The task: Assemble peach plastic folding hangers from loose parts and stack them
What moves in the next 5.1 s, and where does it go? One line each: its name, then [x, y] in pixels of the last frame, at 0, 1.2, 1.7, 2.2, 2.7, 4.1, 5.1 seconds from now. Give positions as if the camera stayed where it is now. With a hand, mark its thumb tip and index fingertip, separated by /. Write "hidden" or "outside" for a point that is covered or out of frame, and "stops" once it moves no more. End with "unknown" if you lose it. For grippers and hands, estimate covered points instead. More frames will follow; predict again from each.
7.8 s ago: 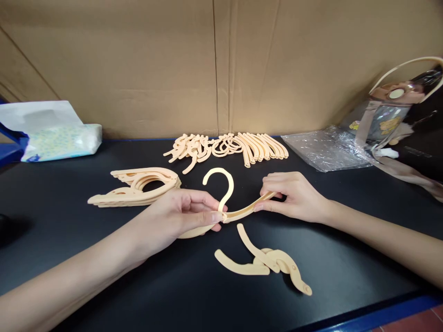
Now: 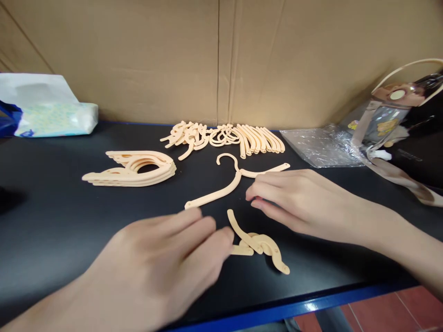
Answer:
peach folding hanger body with hook: [239, 173] [236, 184] [235, 189] [231, 193] [230, 197] [232, 199] [231, 203]
peach curved hanger end piece: [247, 239] [207, 194] [179, 202] [175, 197] [177, 214] hidden hidden
left hand: [212, 248]/[220, 240] [198, 193]/[211, 207] [186, 197]/[174, 219] [181, 198]/[167, 215] [193, 218]/[172, 225] [189, 215]/[185, 217] [188, 225]/[197, 223]
right hand: [258, 201]/[253, 203] [236, 196]/[227, 188] [235, 193]/[233, 196] [238, 192]/[231, 196] [237, 196]/[230, 198] [236, 199]/[233, 203] [236, 202]/[231, 207]

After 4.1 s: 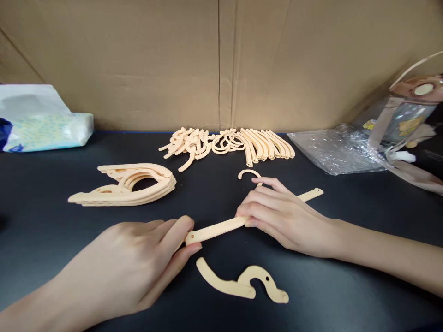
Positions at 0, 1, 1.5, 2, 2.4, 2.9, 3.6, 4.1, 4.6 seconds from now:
peach folding hanger body with hook: [242, 220] [241, 225] [241, 227] [255, 217] [265, 211] [266, 203] [253, 204] [236, 209] [227, 211]
peach curved hanger end piece: hidden hidden [185, 271] [202, 219] [209, 218] [225, 207] [217, 188] [226, 171] [225, 173]
peach curved hanger end piece: [243, 286] [243, 286] [243, 286] [243, 286] [243, 286] [243, 286] [243, 286] [243, 286] [246, 275]
left hand: [191, 244]/[188, 243] [191, 258]/[201, 252] [180, 262]/[189, 285] [195, 250]/[211, 243] [203, 251]/[216, 220] [241, 224]/[219, 218] [210, 194]/[226, 181] [222, 196]/[224, 181] [225, 202]/[220, 206]
right hand: [247, 219]/[242, 222] [247, 223]/[241, 227] [246, 228]/[239, 229] [257, 202]/[257, 212] [247, 217]/[251, 210] [257, 196]/[263, 195] [256, 198]/[268, 204] [260, 234]/[263, 239] [262, 281]/[250, 263]

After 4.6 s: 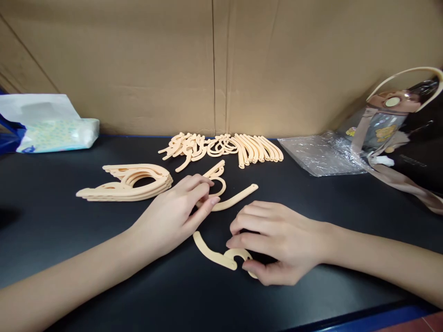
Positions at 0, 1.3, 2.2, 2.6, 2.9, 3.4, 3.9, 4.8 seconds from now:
peach folding hanger body with hook: [217, 207] [180, 197] [187, 196] [188, 195] [187, 197] [189, 196] [187, 198] [204, 215]
peach curved hanger end piece: [217, 172] [221, 184] [226, 183] [227, 180] [224, 179] [225, 179] [220, 175] [221, 171]
peach curved hanger end piece: [229, 258] [268, 225] [269, 228] [271, 223] [267, 225] [270, 230] [267, 237] [274, 234]
left hand: [215, 198]/[212, 203] [233, 222]/[240, 207] [231, 227]/[237, 232] [235, 225]/[239, 228] [234, 226]/[235, 234] [234, 225]/[235, 235] [234, 225]/[237, 228] [226, 208]/[224, 184]
right hand: [244, 264]/[235, 251] [248, 228]/[260, 210] [256, 213]/[261, 223] [253, 229]/[256, 230] [252, 232]/[255, 234] [252, 241]/[259, 242] [257, 240]/[248, 228] [262, 235]/[251, 229]

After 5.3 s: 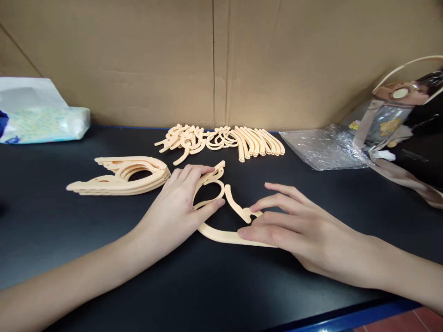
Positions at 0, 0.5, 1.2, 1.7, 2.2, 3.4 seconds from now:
peach folding hanger body with hook: [204, 228] [203, 226] [199, 222] [218, 229] [255, 250] [263, 206]
peach curved hanger end piece: [216, 175] [217, 171] [215, 172] [212, 178] [223, 195] [215, 217]
peach curved hanger end piece: [246, 215] [251, 220] [253, 231] [247, 211] [243, 194] hidden
left hand: [222, 196]/[216, 173] [222, 197]/[222, 182] [211, 184]/[218, 181] [201, 191]/[217, 186] [215, 216]/[235, 206] [233, 231]/[236, 184]
right hand: [278, 226]/[242, 237] [279, 231]/[241, 235] [256, 270]/[245, 230] [276, 216]/[241, 216] [266, 204]/[252, 190] [259, 202]/[248, 182]

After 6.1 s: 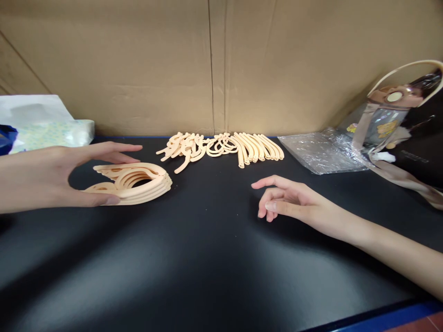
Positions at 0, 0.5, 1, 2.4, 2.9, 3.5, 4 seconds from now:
peach curved hanger end piece: [188, 156] [188, 156] [188, 156] [174, 159] [229, 189] [233, 210] [232, 217]
right hand: [266, 202]/[254, 192] [266, 202]/[253, 192] [266, 203]/[252, 192] [176, 160]/[184, 162] [240, 209]/[237, 204] [243, 230]/[236, 225] [241, 229]/[232, 225]

